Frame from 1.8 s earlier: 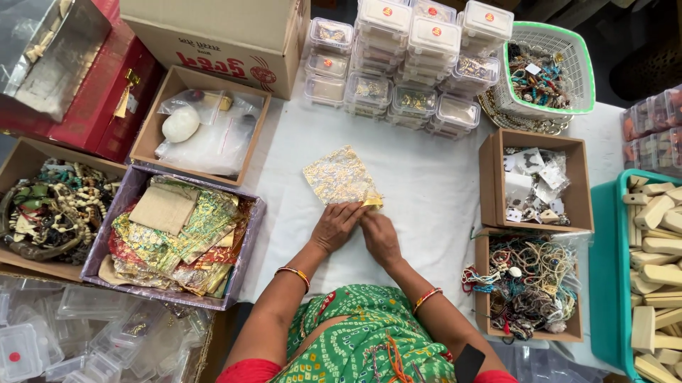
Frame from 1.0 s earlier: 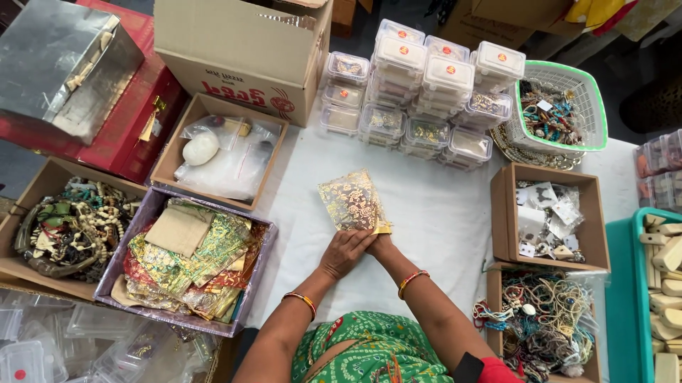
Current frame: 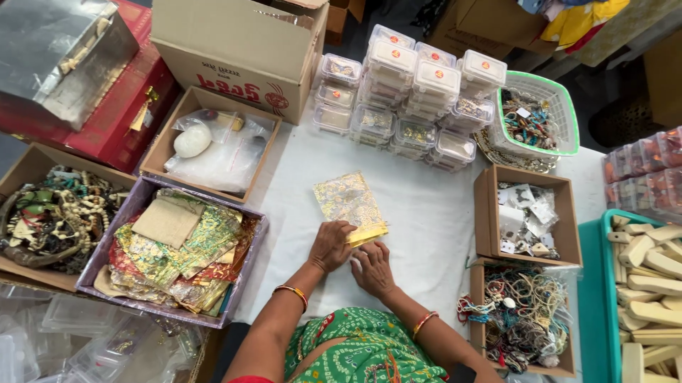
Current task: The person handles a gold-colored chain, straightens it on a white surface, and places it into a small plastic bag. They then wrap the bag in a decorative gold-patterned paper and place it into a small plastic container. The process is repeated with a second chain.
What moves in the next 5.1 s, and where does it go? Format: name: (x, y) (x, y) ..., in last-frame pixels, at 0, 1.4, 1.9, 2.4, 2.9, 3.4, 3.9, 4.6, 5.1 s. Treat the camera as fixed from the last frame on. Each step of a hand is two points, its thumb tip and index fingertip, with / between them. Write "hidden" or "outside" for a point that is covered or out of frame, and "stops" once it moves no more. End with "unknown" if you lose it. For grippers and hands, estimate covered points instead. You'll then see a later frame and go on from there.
gold-patterned pouch: (351, 207) (363, 243) (362, 242) (362, 251) (362, 243) (362, 245) (361, 243) (363, 250) (368, 252)
left hand: (348, 242)/(354, 227) (342, 231)/(342, 227) (338, 239)/(335, 226) (337, 240)/(336, 234) (348, 234)/(349, 229) (355, 244)/(354, 236) (346, 237)/(338, 219) (342, 229)/(347, 231) (342, 247)/(344, 245)
right hand: (352, 263)/(354, 251) (385, 229)/(391, 223) (385, 235)/(386, 232) (392, 248)/(387, 245) (357, 237)/(358, 224) (362, 243)/(364, 230) (391, 235)/(391, 220) (383, 240)/(390, 234) (383, 268)/(385, 259)

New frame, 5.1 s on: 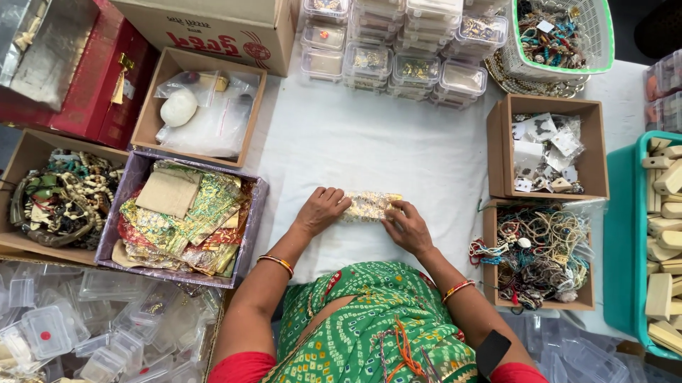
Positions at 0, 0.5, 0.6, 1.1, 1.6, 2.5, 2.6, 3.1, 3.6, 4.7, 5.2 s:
gold-patterned pouch: (369, 206) (364, 208) (363, 208) (375, 204) (399, 180) (397, 178) (395, 179) (390, 187) (381, 190) stops
left hand: (341, 204)/(342, 201) (329, 227)/(337, 214) (335, 221)/(335, 215) (346, 214)/(350, 203) (382, 202)/(400, 185) (385, 203)/(398, 184) (380, 207)/(395, 185) (378, 219)/(389, 184) (383, 205)/(370, 183) (370, 200)/(375, 189) (370, 202)/(372, 194)
right hand: (385, 221)/(387, 213) (382, 217)/(399, 199) (382, 216)/(405, 190) (399, 207)/(408, 195) (409, 177)/(414, 162) (400, 191)/(407, 167) (400, 191)/(403, 169) (400, 186)/(404, 181) (386, 201)/(385, 201) (374, 208)/(379, 203) (383, 206)/(381, 202)

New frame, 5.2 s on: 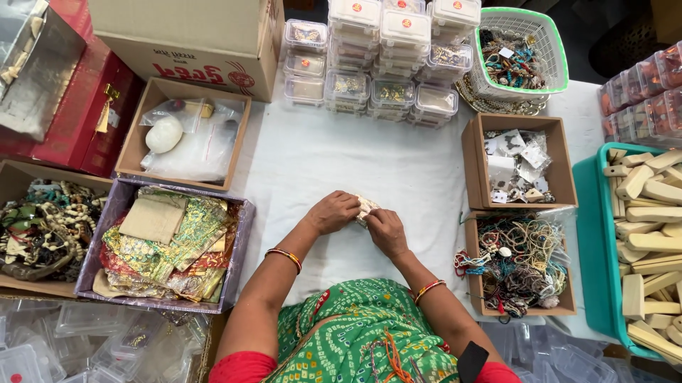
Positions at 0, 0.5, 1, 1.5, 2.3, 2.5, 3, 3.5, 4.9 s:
gold-patterned pouch: (364, 207) (364, 202) (362, 202) (361, 204) (366, 222) (378, 227) (401, 235) (396, 245) (376, 214)
left hand: (355, 219)/(357, 210) (354, 212)/(353, 210) (348, 216)/(352, 212) (350, 225)/(350, 214) (356, 215)/(358, 214) (369, 215)/(372, 209) (402, 224)/(397, 221) (394, 233)/(391, 231) outside/(88, 365)
right hand: (368, 222)/(366, 218) (364, 215)/(364, 212) (365, 220)/(361, 213) (366, 225)/(360, 214) (370, 229)/(371, 222) (390, 220)/(387, 214) (413, 222)/(405, 217) (398, 232)/(393, 227) (385, 209)/(382, 207)

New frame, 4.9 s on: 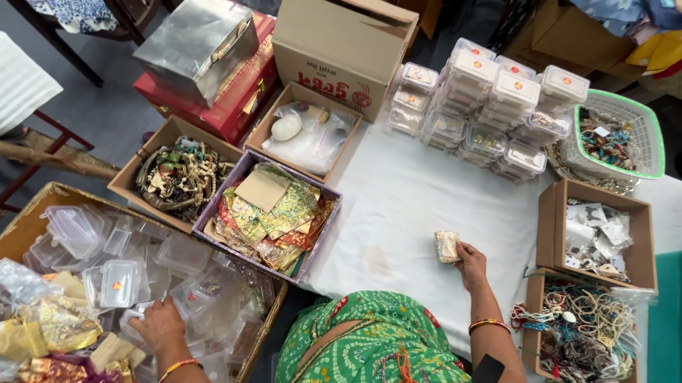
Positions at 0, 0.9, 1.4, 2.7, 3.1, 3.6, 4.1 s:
gold-patterned pouch: (447, 246) (457, 270) (494, 265) (487, 268) (481, 241) (472, 251) (470, 255)
small clear plastic container with red sticker: (139, 321) (454, 226) (464, 236) (478, 248) (471, 251) stops
left hand: (175, 321)/(168, 299) (458, 237)/(430, 204) (480, 248)/(451, 221) (456, 248)/(467, 243) (466, 265)/(462, 241) (468, 269)/(459, 231) (469, 260)/(465, 243)
right hand: (458, 243)/(454, 241) (467, 258)/(459, 256) (509, 257)/(500, 257) (496, 259)/(491, 260) (491, 235)/(489, 232) (477, 244)/(473, 242) (469, 245)/(472, 241)

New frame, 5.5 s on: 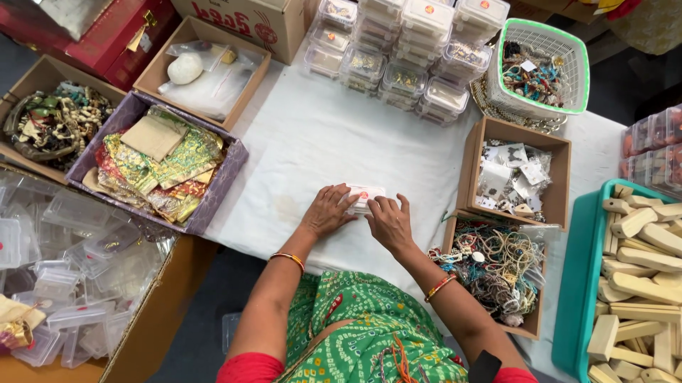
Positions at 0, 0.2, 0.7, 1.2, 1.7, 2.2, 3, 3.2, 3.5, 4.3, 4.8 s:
small clear plastic container with red sticker: (364, 199) (361, 197) (357, 199) (356, 199) (358, 201) (323, 157) (308, 21) (317, 18) (318, 25) stops
left hand: (355, 214)/(355, 188) (350, 224)/(353, 198) (348, 228)/(350, 202) (349, 222)/(348, 201) (349, 223)/(350, 200) (304, 176)/(301, 146) (288, 168)/(285, 151) (287, 170)/(286, 152) (285, 164)/(283, 146) (292, 168)/(287, 149) (349, 191)/(339, 145)
right hand: (367, 216)/(370, 197) (370, 225)/(368, 208) (367, 227)/(366, 201) (364, 224)/(364, 200) (368, 222)/(365, 196) (324, 175)/(329, 156) (315, 26)/(309, 5) (319, 19)/(315, 8) (291, 44)/(298, 21) (480, 210)/(490, 197) (480, 250)/(470, 240)

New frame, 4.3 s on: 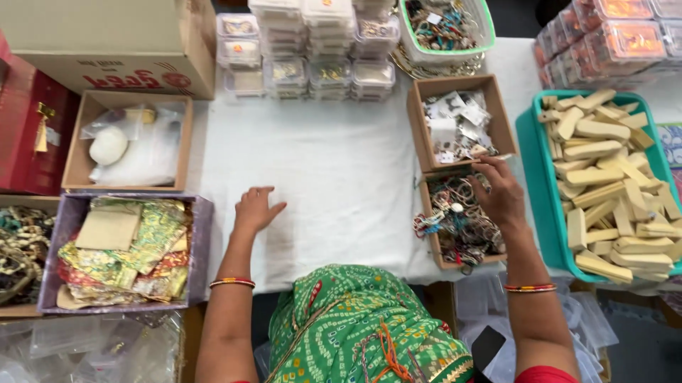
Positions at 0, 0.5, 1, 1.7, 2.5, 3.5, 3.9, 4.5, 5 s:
gold beaded chain with white pendant: hidden (471, 215) (474, 200) (482, 196) (317, 204) (295, 175) (291, 175) (272, 189) (280, 195)
left hand: (283, 205)/(270, 189) (349, 206)/(324, 170) (397, 212)/(382, 180) (470, 189)/(468, 169) (272, 198)/(274, 187) (283, 207)/(270, 181) (277, 213)/(270, 193) (299, 206)/(297, 198) (304, 205)/(300, 201)
right hand: (472, 178)/(476, 164) (478, 206)/(466, 201) (477, 200)/(482, 194) (475, 184)/(479, 177) (359, 193)/(356, 178) (458, 187)/(463, 184) (322, 193)/(318, 183) (304, 200)/(304, 204) (310, 197)/(314, 203)

